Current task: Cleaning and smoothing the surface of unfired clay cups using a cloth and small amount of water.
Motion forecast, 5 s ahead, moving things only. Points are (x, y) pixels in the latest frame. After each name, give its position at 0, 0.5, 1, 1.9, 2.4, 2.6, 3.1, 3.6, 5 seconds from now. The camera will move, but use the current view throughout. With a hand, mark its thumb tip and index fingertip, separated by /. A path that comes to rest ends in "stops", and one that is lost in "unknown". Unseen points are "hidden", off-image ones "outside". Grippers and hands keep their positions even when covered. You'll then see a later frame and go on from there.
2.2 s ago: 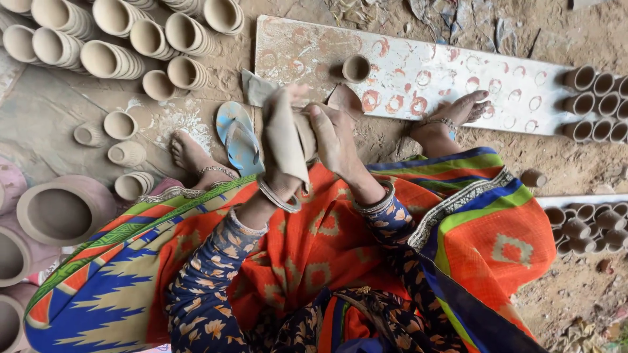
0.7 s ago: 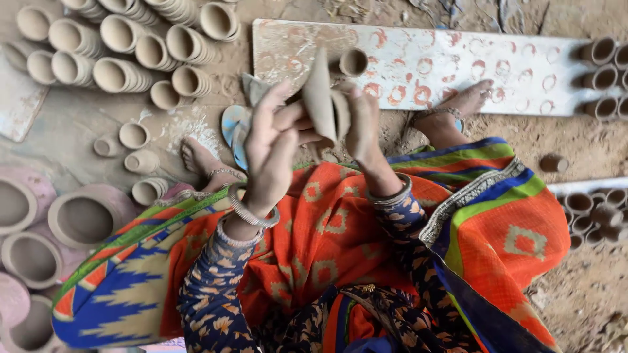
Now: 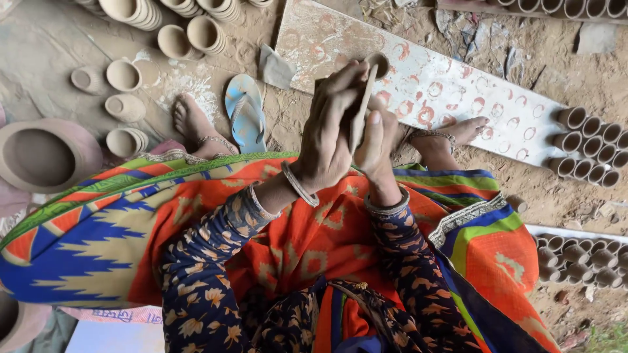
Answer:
unfired clay cup: (365, 126) (350, 131) (337, 136) hidden hidden hidden hidden (358, 131) (329, 134)
grey-beige smoothing cloth: (362, 106) (351, 114) (341, 121) hidden hidden (346, 115) (344, 126) (344, 133) (337, 125)
left hand: (354, 108)/(361, 81) (370, 184)/(403, 151) (369, 194)/(397, 175) (390, 161)/(403, 155) (380, 101)/(390, 79) (393, 154)/(412, 137) (397, 161)/(413, 140) (370, 80)/(383, 72) (350, 89)/(355, 75)
right hand: (373, 113)/(352, 107) (349, 120)/(331, 113) (355, 112)/(343, 120) (359, 115)/(349, 118) (357, 116)/(353, 110) (357, 120)/(353, 115) (360, 121)/(355, 119) (364, 131)/(360, 118) (323, 142)/(331, 130)

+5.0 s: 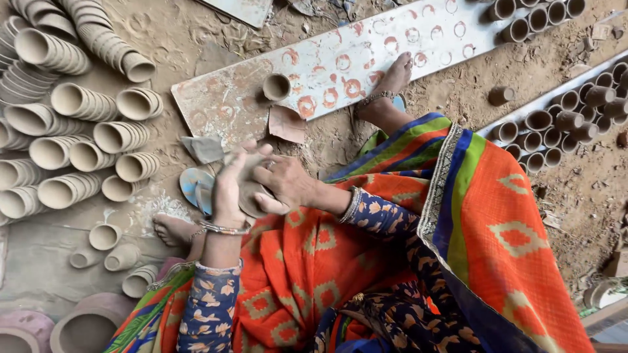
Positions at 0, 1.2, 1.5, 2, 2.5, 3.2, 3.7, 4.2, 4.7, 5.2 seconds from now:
unfired clay cup: (259, 188) (254, 191) (252, 191) (266, 215) (315, 145) (306, 149) (297, 159) (318, 134) (292, 160) (281, 163)
grey-beige smoothing cloth: (248, 186) hidden hidden (255, 215) (248, 175) (248, 170) (275, 187) (258, 135) (255, 142) (253, 148)
left hand: (231, 156)/(232, 138) (258, 178)/(261, 154) (230, 155)/(236, 137) (245, 158)/(258, 151) (216, 157)/(229, 137) (306, 176)/(305, 154) (300, 181)/(296, 165) (297, 158)/(293, 141) (302, 182)/(303, 174) (289, 189)/(289, 181)
right hand: (257, 200)/(260, 183) (258, 182)/(263, 179) (251, 197)/(247, 186) (265, 210)/(261, 196) (312, 116)/(292, 145) (316, 124)/(293, 135) (307, 134)/(285, 141) (316, 109)/(286, 121) (297, 134)/(279, 142) (275, 146)/(267, 149)

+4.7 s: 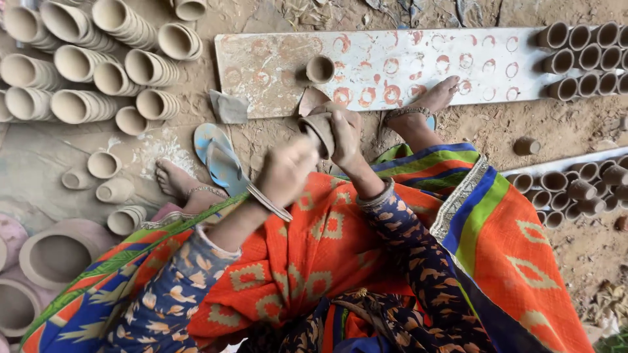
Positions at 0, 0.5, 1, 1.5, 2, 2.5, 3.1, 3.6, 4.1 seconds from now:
unfired clay cup: (318, 133) (307, 133) (313, 131) (325, 138) (316, 143) (310, 134) (306, 128) (314, 120) (335, 142)
grey-beige smoothing cloth: (292, 102) (286, 108) (281, 114) hidden hidden hidden (307, 165) (261, 101) hidden
left hand: (321, 158)/(324, 151) (306, 161)/(309, 153) (295, 157)/(302, 139) (324, 152)/(325, 148) (315, 152)/(319, 141) (312, 153)/(308, 157) (308, 140)/(313, 137) (300, 150)/(294, 140) (332, 151)/(336, 149)
right hand: (333, 109)/(310, 112) (307, 113)/(297, 115) (314, 109)/(298, 118) (338, 119)/(313, 113) (319, 125)/(303, 128) (320, 109)/(307, 119) (311, 108)/(295, 115) (321, 97)/(299, 109) (351, 121)/(325, 117)

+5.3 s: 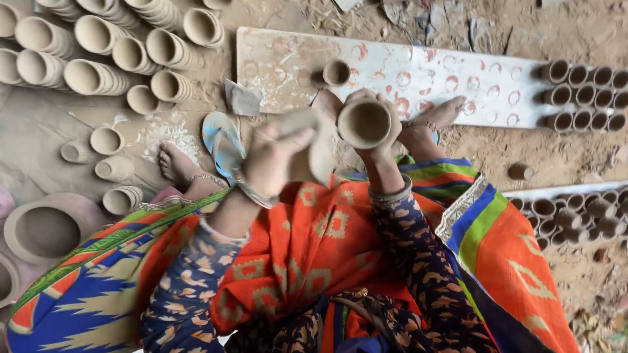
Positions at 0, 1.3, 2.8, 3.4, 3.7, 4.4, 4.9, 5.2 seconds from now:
unfired clay cup: (365, 124) (364, 114) (353, 116) (353, 115) (370, 117) (346, 119) stops
grey-beige smoothing cloth: (307, 143) (288, 132) (303, 108) (339, 143) (286, 112) (304, 118) (318, 136) (306, 126)
left hand: (307, 131)/(312, 114) (287, 121)/(286, 106) (340, 137)/(343, 126) (347, 148)/(355, 135) (293, 122)/(298, 105) (344, 147)/(351, 129) (332, 147)/(344, 132) (339, 147)/(343, 132)
right hand: (386, 95)/(350, 103) (383, 83)/(340, 99) (374, 91)/(347, 96) (383, 94)/(351, 95) (397, 91)/(359, 92) (368, 92)/(338, 98) (371, 95)/(346, 96) (371, 96)/(348, 96)

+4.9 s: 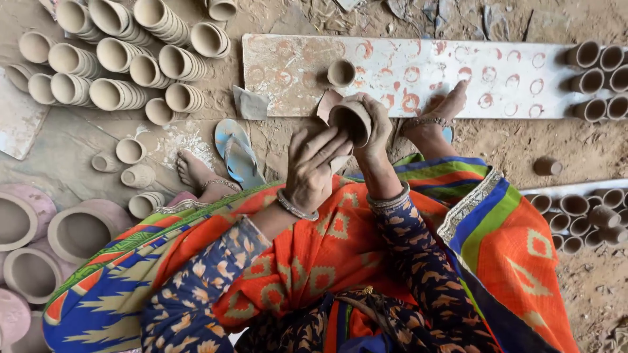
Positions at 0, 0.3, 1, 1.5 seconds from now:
unfired clay cup: (350, 124) (351, 127) (363, 130) (365, 131)
grey-beige smoothing cloth: (319, 145) (306, 136) (268, 130) (308, 147)
left hand: (333, 155)/(344, 139) (340, 155)/(342, 140) (264, 131)/(267, 114) (314, 152)/(319, 132)

